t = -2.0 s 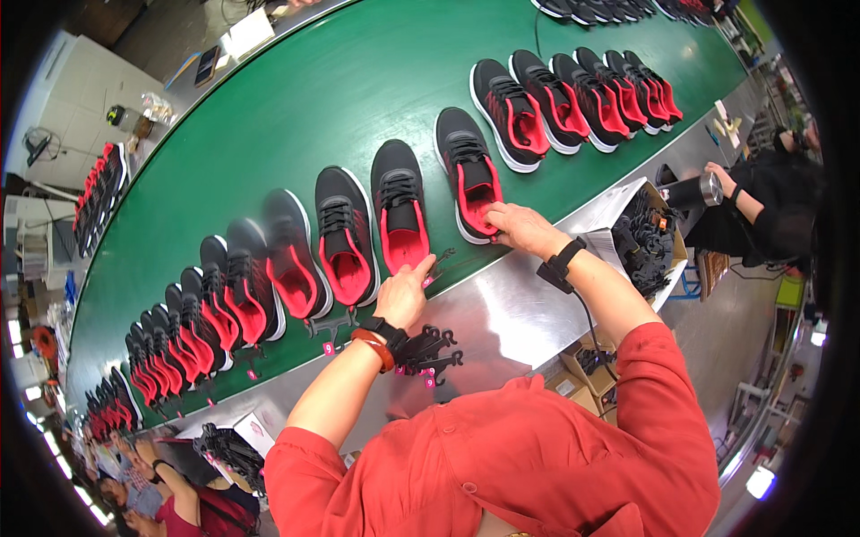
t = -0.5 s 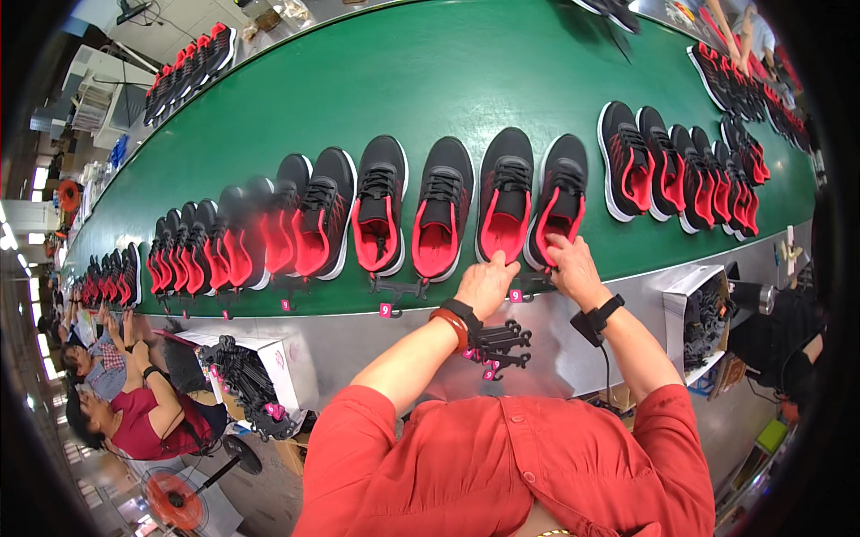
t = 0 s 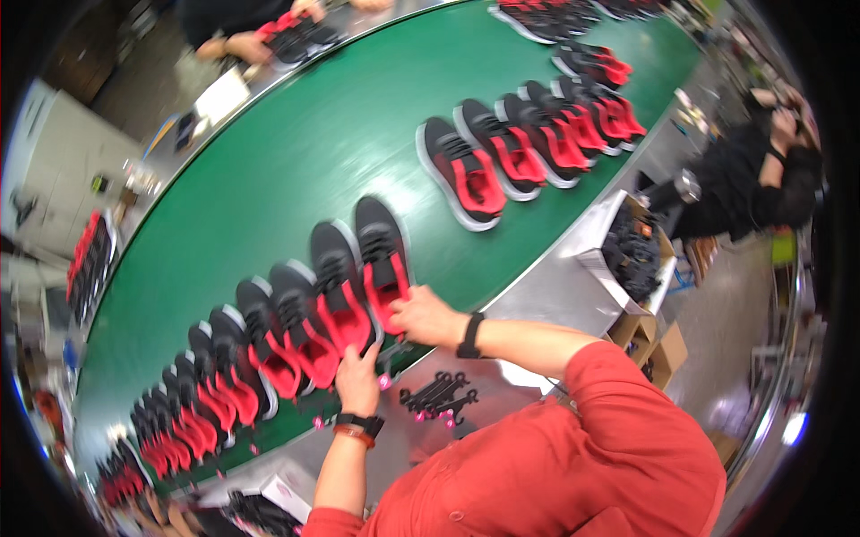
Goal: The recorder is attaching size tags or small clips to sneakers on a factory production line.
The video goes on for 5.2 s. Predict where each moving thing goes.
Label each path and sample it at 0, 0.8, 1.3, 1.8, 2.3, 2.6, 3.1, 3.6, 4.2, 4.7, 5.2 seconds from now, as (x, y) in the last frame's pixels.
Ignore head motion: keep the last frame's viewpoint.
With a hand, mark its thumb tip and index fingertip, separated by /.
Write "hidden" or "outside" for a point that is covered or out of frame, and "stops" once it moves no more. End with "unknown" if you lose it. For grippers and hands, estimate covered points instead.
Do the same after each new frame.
black and red sneaker: (341, 286) (337, 293) (338, 291) (332, 295) (331, 307) stops
black and red sneaker: (384, 262) (371, 277) stops
black and red sneaker: (460, 173) (460, 173) (432, 209) (413, 230) (413, 230) (413, 230) (408, 228) (406, 229) (399, 234) stops
black and red sneaker: (500, 149) (500, 149) (463, 178) (447, 204) (447, 204) (447, 204) (447, 204) (447, 204) (436, 206) (433, 207) (437, 200)
black and red sneaker: (540, 141) (537, 148) (498, 169) (492, 188) (481, 194) stops
black and red sneaker: (562, 125) (565, 127) (529, 140) (526, 165) (513, 182) stops
black hanger clip with pink size tag: hidden hidden hidden hidden hidden (456, 378) (460, 291) (460, 300) (454, 273) stops
left hand: (368, 364)/(375, 345) (360, 377)/(369, 356) (363, 371)/(370, 355) (357, 370)/(368, 341) (382, 350)/(389, 335) (422, 298)/(428, 275) (429, 283)/(429, 272) (439, 299)/(451, 272) (435, 292)/(438, 280) (437, 290)/(437, 286) (433, 296)/(438, 282)
right hand: (408, 329)/(404, 324) (561, 169)/(574, 150) (527, 176)/(521, 167) (510, 208)/(515, 188) (466, 389)/(463, 384) (476, 386)/(471, 382) (469, 302)/(463, 281) (460, 289)/(455, 295) (472, 252)/(470, 241) (475, 252)/(471, 247) (459, 248)/(464, 251)

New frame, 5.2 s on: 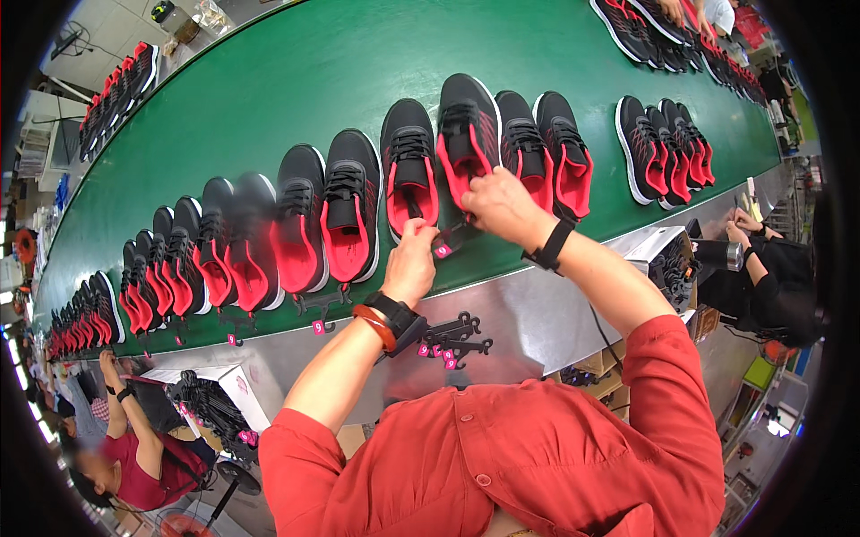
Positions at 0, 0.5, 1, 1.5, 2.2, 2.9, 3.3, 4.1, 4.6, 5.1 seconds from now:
black and red sneaker: (410, 168) (415, 165) (401, 169) (381, 175) (377, 182) (419, 190) stops
black and red sneaker: (468, 141) (479, 138) (462, 143) (438, 153) (431, 161) (441, 167) stops
black and red sneaker: (524, 148) (524, 148) (524, 148) (524, 148) (524, 148) (524, 148) (483, 173) (481, 172) (479, 175) (462, 176)
black and red sneaker: (564, 154) (564, 154) (564, 154) (564, 154) (564, 154) (564, 154) (564, 154) (564, 154) (564, 154) (518, 165)
black hanger clip with pink size tag: (453, 238) (462, 237) (445, 242) (414, 254) (419, 267) (438, 269) stops
black hanger clip with pink size tag: hidden hidden hidden hidden hidden (470, 337) (486, 335) (491, 266) (493, 282) (499, 251)
left hand: (423, 247)/(435, 233) (406, 245)/(420, 231) (408, 246)/(416, 232) (408, 262)/(414, 242) (397, 263)/(412, 248) (460, 241)/(478, 216) (464, 236)/(477, 224) (465, 242)/(473, 229) (465, 269)/(491, 245) (459, 257)/(474, 242)
right hand: (473, 205)/(477, 210) (459, 214)/(461, 214) (459, 212)/(458, 214) (459, 224)/(457, 219) (452, 227)/(438, 216) (479, 334)/(473, 326) (489, 325)/(486, 316) (481, 278)/(478, 278) (488, 263)/(488, 270) (516, 243)/(526, 227)

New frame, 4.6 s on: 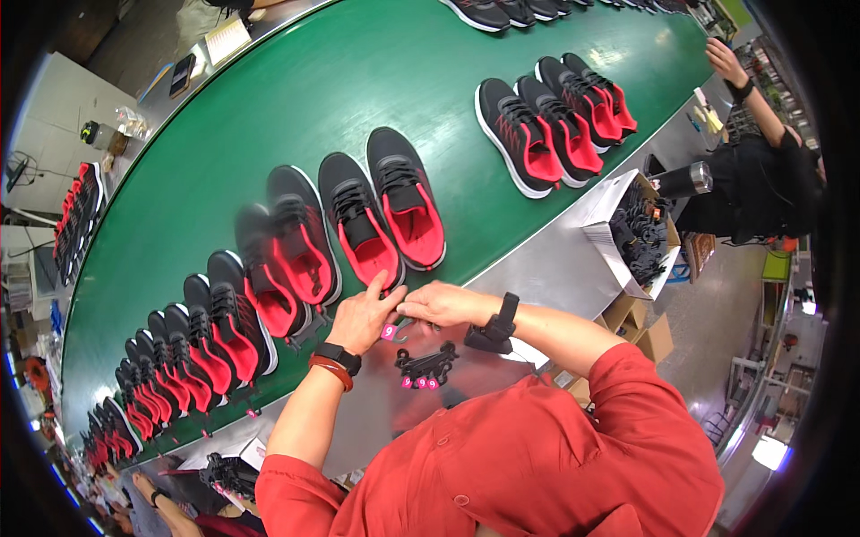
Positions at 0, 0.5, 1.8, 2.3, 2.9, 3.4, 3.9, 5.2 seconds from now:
black and red sneaker: (360, 222) (346, 227) (339, 234) (322, 240) (319, 243) (316, 244) (314, 242) (309, 256)
black and red sneaker: (406, 197) (390, 199) (392, 196) (356, 221) stops
black and red sneaker: (517, 137) (517, 137) (517, 137) (517, 137) (517, 137) (429, 187) (417, 195) (414, 194)
black and red sneaker: (558, 130) (558, 130) (558, 130) (558, 130) (558, 130) (475, 168) (460, 182) (460, 182)
black and red sneaker: (579, 103) (579, 103) (579, 103) (579, 103) (554, 113) (505, 137) (493, 156) (493, 156)
black and red sneaker: (602, 94) (602, 94) (602, 94) (602, 94) (584, 99) (542, 120) (531, 148) (531, 148)
black hanger clip with pink size tag: (399, 326) (392, 299) (374, 311) (377, 318) (367, 317) stops
left hand: (390, 311)/(406, 281) (379, 303)/(391, 282) (366, 312)/(379, 290) (350, 321)/(356, 303) (352, 331)/(359, 307) (355, 321)/(361, 304) (349, 320)/(357, 288) (430, 260)/(431, 245)
right hand: (404, 302)/(411, 307) (431, 271)/(434, 251) (406, 277)/(408, 268) (417, 247)/(403, 237) (578, 140)/(593, 127) (536, 162)/(541, 148) (491, 262)/(482, 258) (477, 281)/(466, 277)

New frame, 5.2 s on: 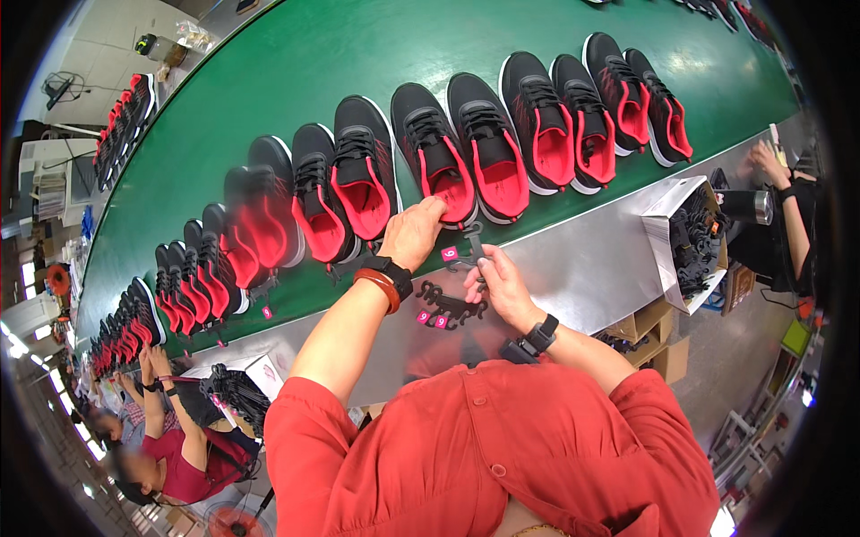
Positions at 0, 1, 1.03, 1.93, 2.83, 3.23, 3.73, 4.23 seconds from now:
black and red sneaker: (433, 152) (421, 151) (423, 149) (404, 166) (404, 157) stops
black and red sneaker: (488, 148) (488, 148) (488, 148) (460, 142) (458, 133) stops
black hanger clip with pink size tag: (466, 251) (464, 248) (464, 249) (449, 235) (462, 233) hidden hidden hidden
black hanger clip with pink size tag: hidden hidden hidden hidden hidden (496, 298) (565, 214) (560, 219)
left hand: (437, 226)/(441, 210) (447, 238)/(464, 214) (456, 240)/(478, 213) (421, 247)/(430, 234) (430, 250)/(443, 222) (473, 213)/(494, 187) (515, 192)/(514, 188) (516, 210)/(539, 190)
right hand: (483, 260)/(474, 253) (475, 244)/(480, 262) (478, 238)/(484, 257) (491, 228)/(498, 206) (505, 211)/(500, 202) (503, 298)/(506, 288) (553, 234)/(546, 232) (538, 237)/(543, 247)

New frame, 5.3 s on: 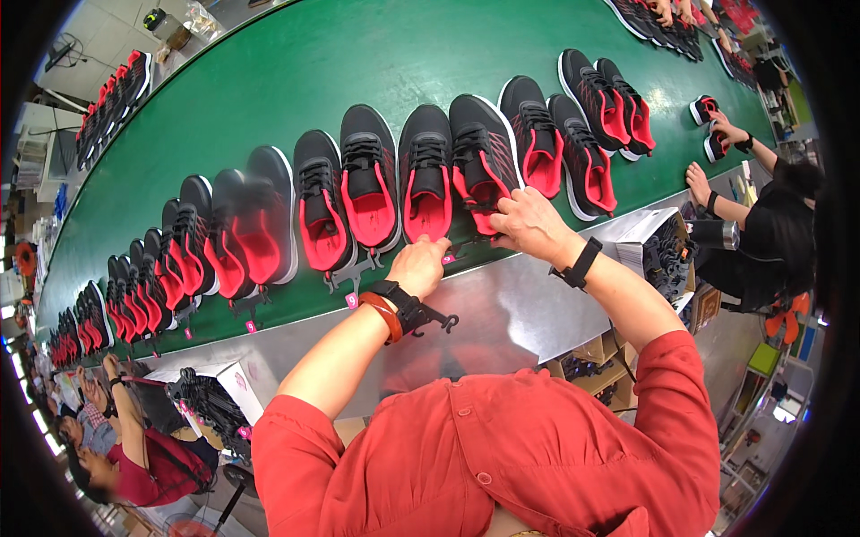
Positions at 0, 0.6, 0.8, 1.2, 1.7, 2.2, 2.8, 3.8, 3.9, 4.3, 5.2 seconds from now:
black and red sneaker: (426, 172) (433, 162) (442, 166) (448, 173) (489, 169) (489, 169) (489, 169) (489, 169) (489, 169) hidden hidden
black and red sneaker: (484, 161) (487, 148) (510, 147) (532, 162) (532, 162) (532, 162) (532, 162) (532, 162) hidden hidden hidden
black and red sneaker: (533, 137) (533, 137) (533, 137) (533, 137) (533, 137) (521, 146) (511, 147) (492, 156) (489, 156) (486, 156) (479, 166)
black and red sneaker: (582, 157) (582, 157) (582, 157) (582, 157) (582, 157) (582, 157) (582, 157) (560, 167) (556, 158) (546, 153) (544, 152)
black hanger clip with pink size tag: (433, 320) (433, 320) (433, 320) (421, 310) (453, 307) (537, 243) (507, 240) (505, 232) (506, 227) (507, 228) (497, 233)
left hand: (431, 259)/(443, 247) (430, 253)/(443, 235) (428, 262)/(441, 242) (392, 278)/(410, 242) (427, 265)/(454, 241) (486, 221)/(504, 201) (482, 221)/(501, 208) (466, 232)/(490, 218) (466, 232)/(488, 219) (467, 237)/(488, 221) (452, 234)/(466, 221)
right hand: (498, 243)/(504, 228) (478, 221)/(481, 211) (485, 221)/(484, 210) (435, 329)/(432, 311) (465, 309)/(468, 300) (534, 254)/(530, 256) (501, 240)/(504, 255) (543, 236)/(552, 224) (537, 231)/(548, 217) (528, 227)/(536, 214) (492, 210)/(497, 211)

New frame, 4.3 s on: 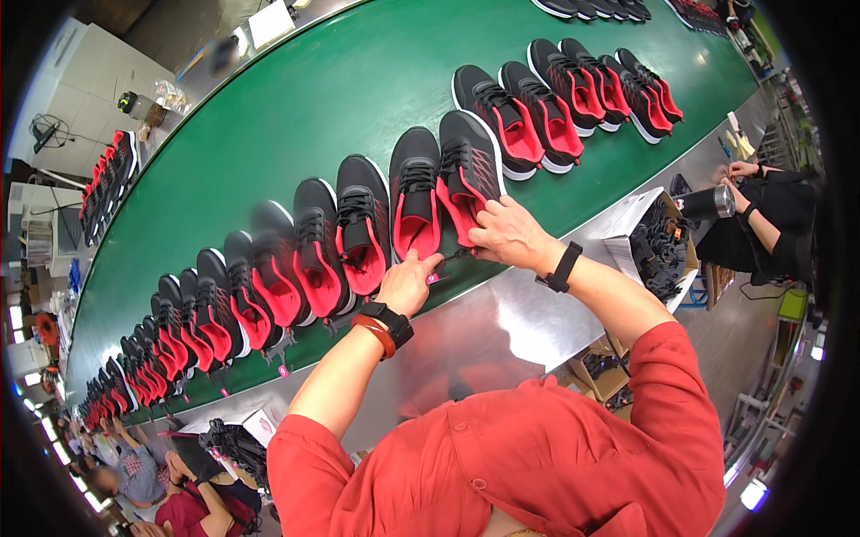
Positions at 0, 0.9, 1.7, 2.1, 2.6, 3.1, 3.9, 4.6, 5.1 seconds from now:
black and red sneaker: (415, 193) (409, 205) (403, 213) (406, 211) (402, 213) (393, 213) (364, 225) stops
black and red sneaker: (469, 175) (471, 174) (474, 175) (463, 189) (464, 192) (458, 213) stops
black hanger clip with pink size tag: (445, 266) (428, 275) (434, 270) (461, 295) (467, 299) (455, 325) stops
left hand: (420, 279)/(439, 257) (402, 279)/(414, 263) (401, 275)/(407, 266) (426, 300)/(435, 280) (420, 300)/(425, 279) (410, 295)/(412, 281) (389, 291)/(382, 279) (393, 306)/(385, 287) (391, 314)/(383, 293)
right hand: (480, 255)/(484, 240) (440, 245)/(447, 245) (440, 241)/(449, 241) (463, 265)/(461, 254) (460, 262)/(454, 249) (505, 296)/(500, 262) unknown

